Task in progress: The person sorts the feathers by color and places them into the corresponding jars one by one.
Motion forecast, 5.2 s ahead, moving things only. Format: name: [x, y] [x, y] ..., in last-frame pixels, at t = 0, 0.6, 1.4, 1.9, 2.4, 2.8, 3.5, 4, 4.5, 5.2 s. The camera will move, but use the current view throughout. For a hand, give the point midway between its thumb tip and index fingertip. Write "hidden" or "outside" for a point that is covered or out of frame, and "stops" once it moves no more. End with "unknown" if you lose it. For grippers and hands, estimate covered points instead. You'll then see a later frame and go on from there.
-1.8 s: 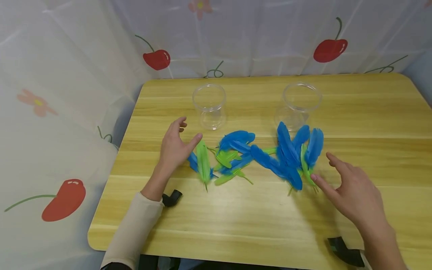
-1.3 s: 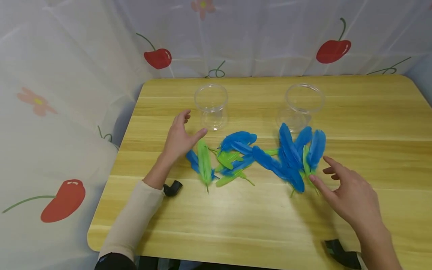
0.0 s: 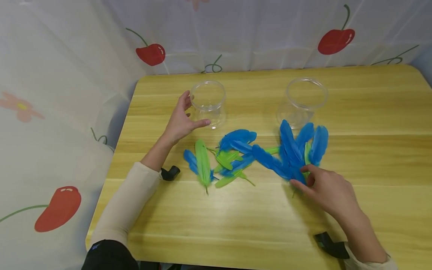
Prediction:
long blue feather: [269, 160] [269, 160] [268, 161] [271, 162] [280, 155] [279, 149] [271, 133] [264, 122] [252, 112] [236, 107]
right hand: [297, 178] [296, 179] [297, 185] [297, 183] [302, 180] [302, 175] [300, 159] [291, 144] [278, 134] [259, 125]

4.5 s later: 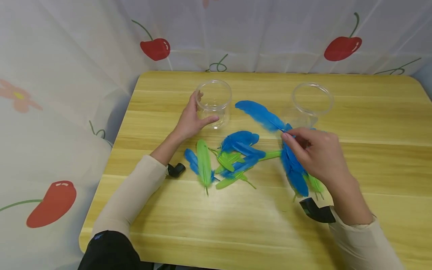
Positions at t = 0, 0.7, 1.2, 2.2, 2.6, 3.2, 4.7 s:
long blue feather: [259, 114] [242, 108] [236, 107] [225, 107] [225, 107] [222, 108] [221, 102]
right hand: [285, 138] [265, 127] [256, 123] [242, 118] [239, 114] [232, 106] [221, 104]

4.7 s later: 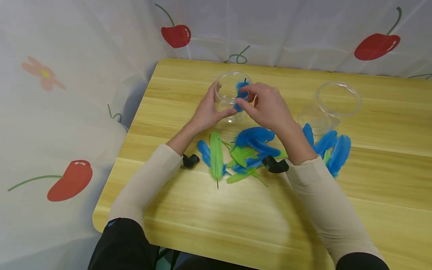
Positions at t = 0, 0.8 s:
right hand: [241, 97] [235, 80]

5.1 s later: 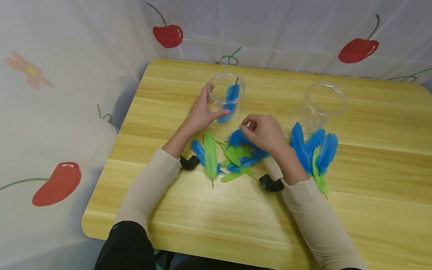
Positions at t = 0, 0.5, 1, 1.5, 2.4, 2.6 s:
short blue feather: [253, 143] [255, 135] [255, 114] [248, 100] [227, 83] [224, 81]
right hand: [244, 126] [250, 112] [256, 91] [251, 77] [234, 57] [230, 57]

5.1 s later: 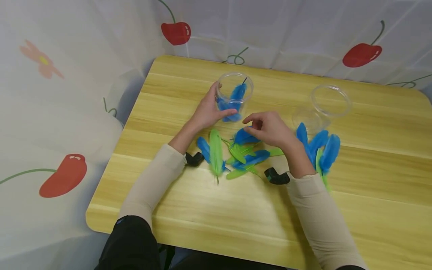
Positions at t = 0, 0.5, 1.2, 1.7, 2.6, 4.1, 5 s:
curved blue feather: [247, 135] [242, 137] [255, 132] [255, 132] [254, 130] [271, 109] [272, 94]
right hand: [246, 127] [239, 140] [235, 144] [235, 145] [247, 133] [265, 109] [278, 88]

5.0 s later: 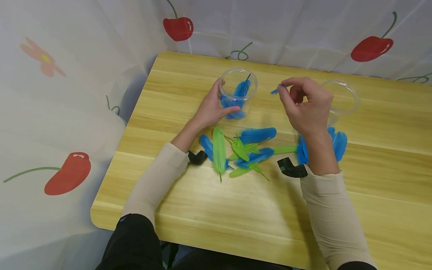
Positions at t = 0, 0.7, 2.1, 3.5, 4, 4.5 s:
curved blue feather: [276, 92] [263, 87] [245, 96] stops
right hand: [283, 85] [272, 80] [252, 84] [254, 93] [251, 102] [247, 114]

